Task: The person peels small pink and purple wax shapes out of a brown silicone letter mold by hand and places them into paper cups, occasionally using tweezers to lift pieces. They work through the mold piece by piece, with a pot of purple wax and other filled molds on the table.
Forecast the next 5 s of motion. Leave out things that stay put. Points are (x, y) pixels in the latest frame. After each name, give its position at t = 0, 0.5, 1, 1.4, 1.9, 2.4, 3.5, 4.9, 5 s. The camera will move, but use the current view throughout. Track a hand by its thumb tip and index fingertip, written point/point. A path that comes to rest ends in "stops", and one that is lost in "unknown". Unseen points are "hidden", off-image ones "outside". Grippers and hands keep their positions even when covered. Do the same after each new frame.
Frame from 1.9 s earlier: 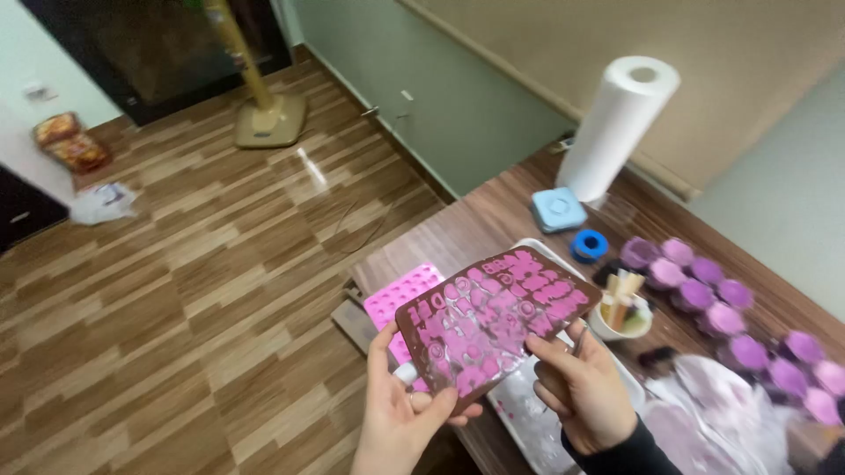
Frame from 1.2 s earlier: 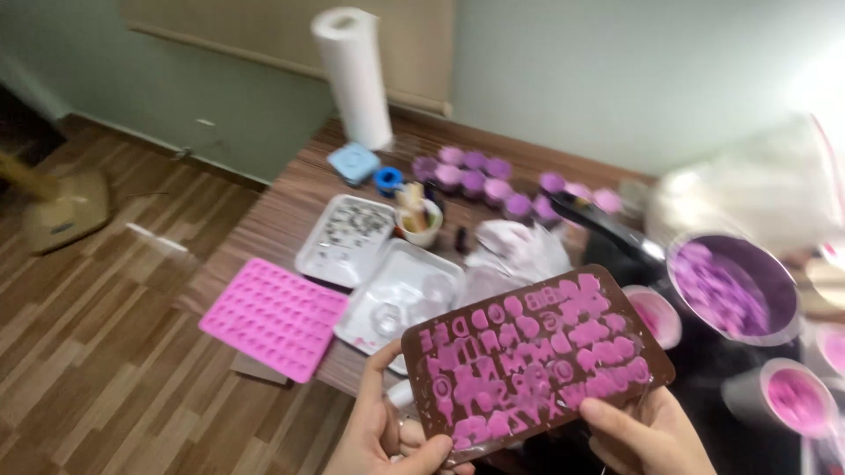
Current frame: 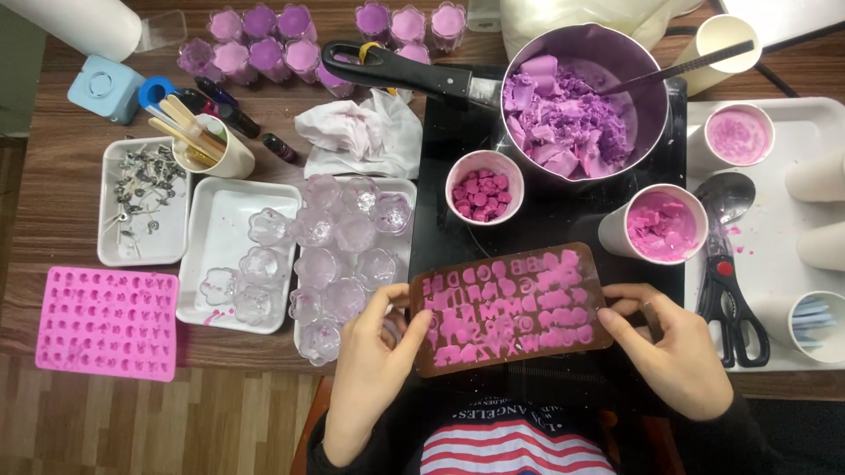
brown silicone letter mold: (508, 310) (522, 317) (526, 316) (534, 321) stops
metal tweezers: hidden hidden (544, 335) (539, 333) (536, 328) (531, 326) (526, 323) (520, 316) (520, 316)
left hand: (428, 315)/(416, 293) (445, 300)/(442, 282) (462, 301)/(458, 279) (470, 305)/(454, 279) (469, 302)/(455, 270) (467, 291)/(471, 282) (467, 286)/(432, 250) (463, 287)/(423, 260) (462, 286)/(422, 259)
right hand: (606, 317)/(608, 294) (600, 337)/(606, 312) (495, 318)/(489, 288) (487, 313)/(491, 282) (488, 309)/(491, 281) (486, 309)/(488, 277) (483, 305)/(486, 275) stops

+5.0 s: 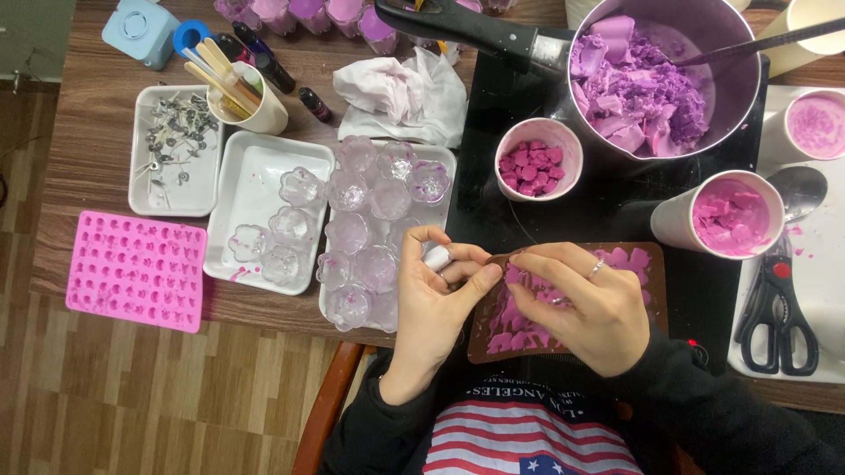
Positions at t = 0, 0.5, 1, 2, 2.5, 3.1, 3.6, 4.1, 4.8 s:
paper cup of light pink wax scraps: (729, 214) (729, 214) (729, 214) (729, 214) (722, 215) (642, 217) (650, 207) stops
metal tweezers: (557, 301) (561, 300) (614, 267) (741, 240) (810, 226) (718, 226) (723, 278) (705, 250) (746, 229)
small pink wax letter: (512, 274) (515, 275) (569, 275) (595, 302) (588, 287) (576, 269) (603, 266) (626, 231) (639, 222)
left hand: (493, 269)/(451, 240) (492, 272)/(450, 243) (486, 257)/(453, 238) (598, 312)/(601, 288) (591, 299)/(585, 285) (571, 281)/(559, 279) (591, 276)/(587, 266) (629, 255)/(620, 213) (633, 238)/(639, 199)
right hand: (513, 289)/(520, 262) (514, 291)/(523, 261) (568, 297)/(562, 265) (617, 318)/(590, 299) (762, 203)/(764, 192) (676, 212)/(675, 202) (632, 278)/(633, 236) (642, 241)/(624, 233) (699, 234)/(669, 210)

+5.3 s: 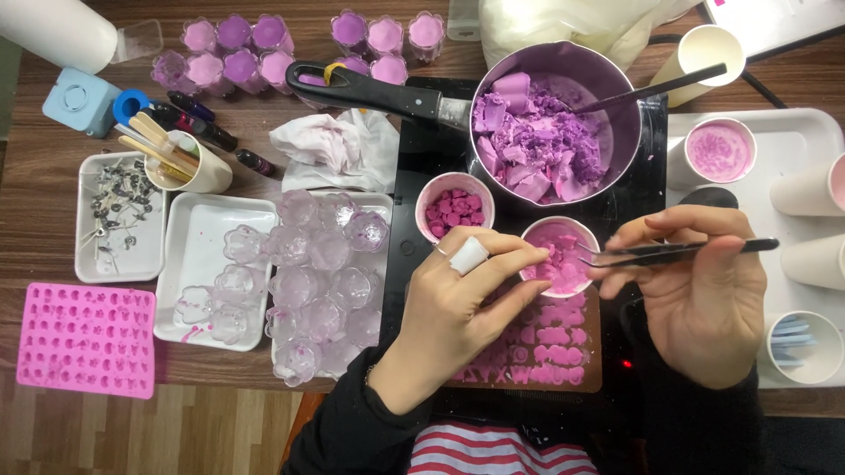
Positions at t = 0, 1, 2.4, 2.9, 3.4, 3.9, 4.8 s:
metal tweezers: (676, 252) (631, 249) (636, 245) (646, 247) (640, 249) stops
left hand: (544, 284)/(540, 252) (543, 283)/(544, 251) (545, 285)/(558, 254) (547, 285)/(553, 251) (546, 287)/(555, 254) (548, 285)/(550, 251) (465, 229)/(461, 200)
right hand: (736, 241)/(663, 221) (603, 268)/(611, 239) (609, 259)/(619, 234) (612, 256)/(624, 237) (608, 261)/(618, 239) (607, 266)/(617, 240) (608, 254)/(619, 232)

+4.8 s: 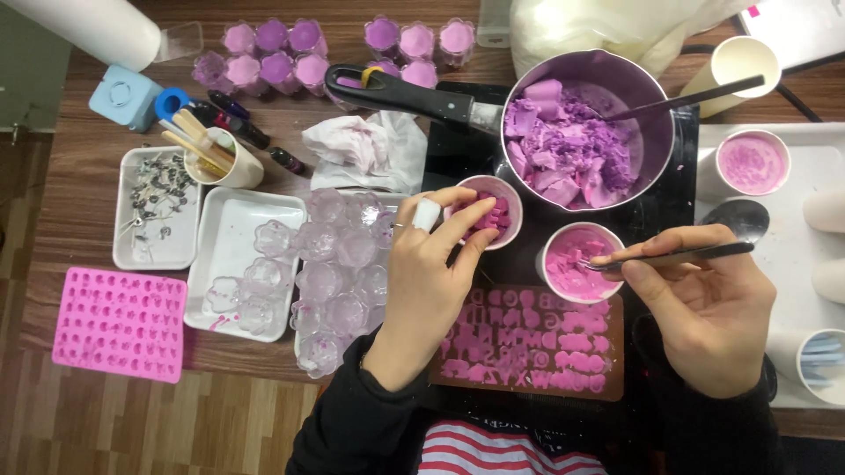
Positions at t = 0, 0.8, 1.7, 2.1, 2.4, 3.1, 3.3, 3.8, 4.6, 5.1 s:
metal tweezers: (667, 257) (653, 273) (642, 290) (582, 323) (542, 345) (516, 335) (515, 335) (526, 347) stops
small rounded pink wax letter: hidden hidden hidden hidden hidden hidden (479, 305) (486, 310) (490, 315) (492, 318)
left hand: (492, 233)/(490, 204) (563, 306)/(576, 266) (485, 299)/(490, 275) (460, 315)/(450, 279) (464, 316)/(454, 276) (464, 302)/(451, 269) (466, 300)/(451, 265) (477, 304)/(452, 255) (477, 307)/(446, 254) (478, 310)/(441, 256)
right hand: (636, 264)/(649, 242) (609, 276)/(615, 250) (612, 292)/(624, 272) (548, 336)/(554, 323) (508, 339)/(507, 323) (521, 335)/(502, 317) (506, 334)/(492, 302) (492, 331)/(494, 297) stops

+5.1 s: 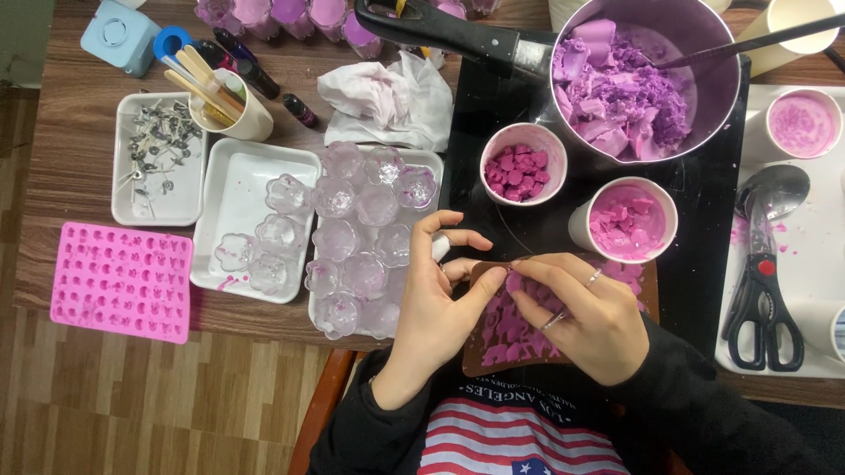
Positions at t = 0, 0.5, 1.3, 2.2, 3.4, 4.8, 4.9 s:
metal tweezers: (554, 318) (556, 319) (551, 309) (575, 304) (674, 284) (737, 213) (732, 213)
small rounded pink wax letter: (514, 282) (514, 283) (514, 287) (526, 284) (585, 284) (623, 217) (620, 216)
left hand: (499, 274)/(460, 216) (495, 274)/(448, 212) (498, 279)/(457, 215) (484, 267)/(452, 213) (585, 296)/(582, 271) (613, 235)/(628, 194) (612, 232)/(627, 191)
right hand: (515, 298)/(518, 264) (515, 298)/(521, 269) (514, 303)/(522, 270) (528, 299)/(533, 267) (601, 296)/(588, 286) (773, 201)/(702, 193) (764, 202)/(704, 193)

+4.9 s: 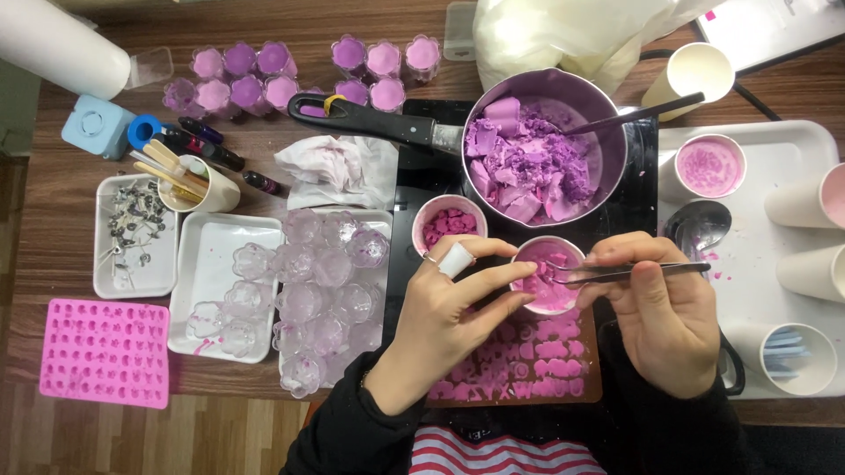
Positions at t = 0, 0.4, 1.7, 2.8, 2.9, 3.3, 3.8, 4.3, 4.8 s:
metal tweezers: (631, 272) (622, 271) (619, 278) (617, 260) (617, 261) (619, 270) (619, 267) (615, 268) (612, 271)
right hand: (653, 263)/(608, 254) (639, 256)/(611, 254) (623, 268)/(606, 259) (629, 245)/(604, 241) (627, 247)/(606, 243) (621, 259)/(605, 252) (626, 254)/(605, 247) (619, 256)/(601, 249) (610, 263)/(592, 259)

